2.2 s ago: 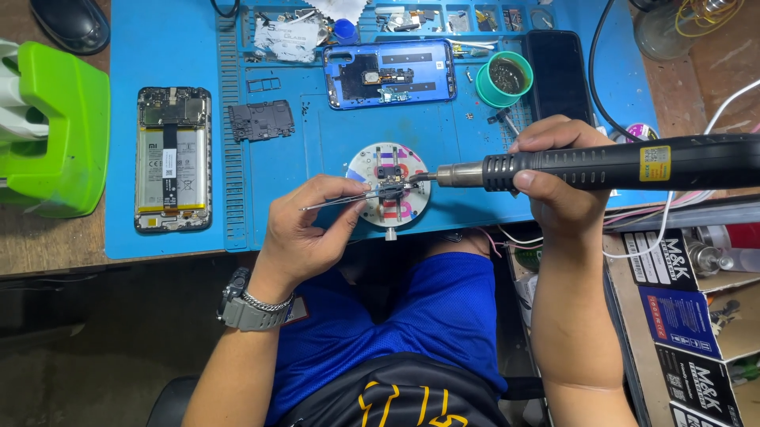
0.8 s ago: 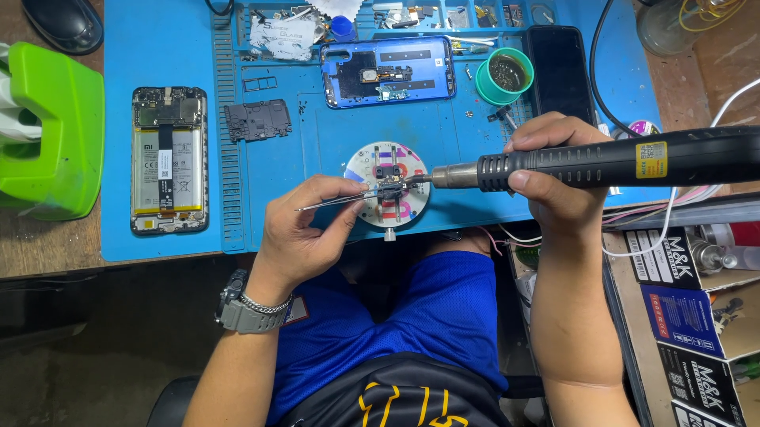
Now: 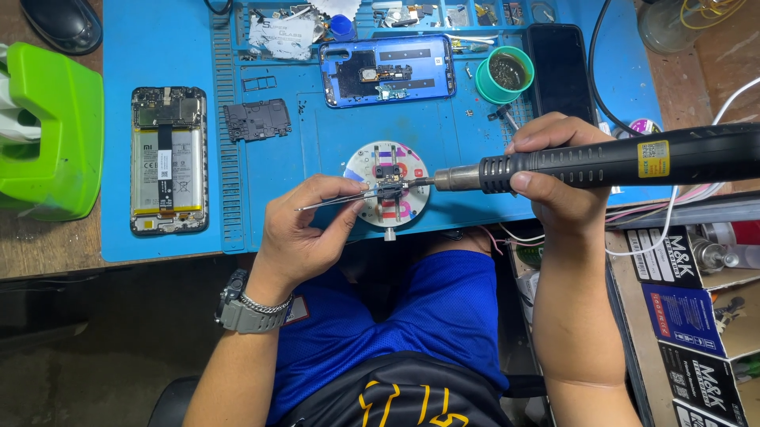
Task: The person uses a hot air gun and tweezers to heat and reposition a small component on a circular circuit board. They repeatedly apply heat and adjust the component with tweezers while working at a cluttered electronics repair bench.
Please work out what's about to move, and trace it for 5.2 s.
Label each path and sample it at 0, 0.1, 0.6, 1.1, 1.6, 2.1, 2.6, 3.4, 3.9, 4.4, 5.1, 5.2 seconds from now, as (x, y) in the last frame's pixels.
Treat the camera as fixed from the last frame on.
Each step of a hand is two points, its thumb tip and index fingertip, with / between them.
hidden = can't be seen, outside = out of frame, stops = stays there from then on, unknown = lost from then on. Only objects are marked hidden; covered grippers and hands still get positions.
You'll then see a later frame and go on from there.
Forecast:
metal tweezers: (346, 199) (345, 199) (344, 199) (344, 198) (346, 198) (345, 198) (346, 197) (345, 197) (346, 200) (267, 227) stops
left hand: (360, 198)/(359, 191) (361, 199)/(360, 191) (360, 198)/(360, 192) (360, 198)/(360, 190) (361, 199)/(360, 191) (360, 198)/(360, 191) (359, 197)/(361, 190) (359, 197)/(361, 190) (361, 203)/(359, 189) (289, 227)/(278, 223) stops

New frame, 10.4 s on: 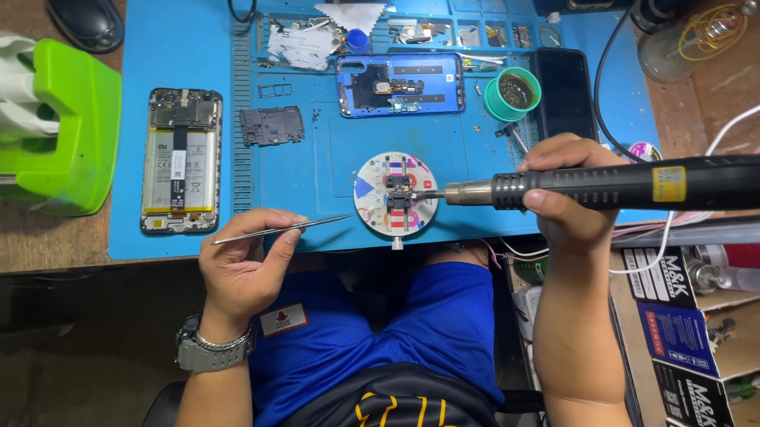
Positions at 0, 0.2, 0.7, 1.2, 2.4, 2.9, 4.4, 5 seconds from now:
black hot air gun: (612, 187) (606, 191) (609, 187) (582, 186) (609, 189) (602, 190) (611, 181) (608, 184)
metal tweezers: (281, 229) (283, 232) (282, 232) (283, 231) (283, 233) (282, 232) (359, 214) (359, 213)
left hand: (298, 235)/(289, 222) (297, 232)/(288, 227) (297, 237)/(289, 224) (295, 233)/(295, 224) (299, 238)/(286, 229) (298, 235)/(288, 228) (373, 214)/(368, 207) (373, 214)/(369, 207)

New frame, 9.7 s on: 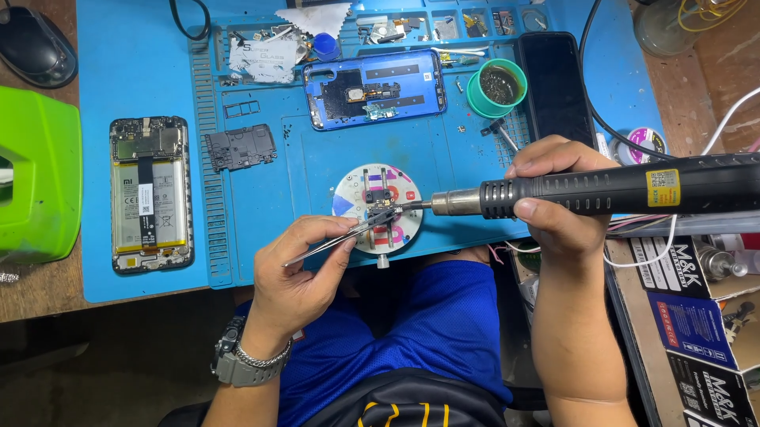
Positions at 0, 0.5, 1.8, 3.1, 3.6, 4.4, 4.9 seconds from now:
metal tweezers: (338, 238) (338, 239) (360, 263) (367, 264) stops
left hand: (351, 239)/(347, 231) (352, 238)/(347, 232) (363, 265)/(369, 262) (368, 271)/(374, 269) stops

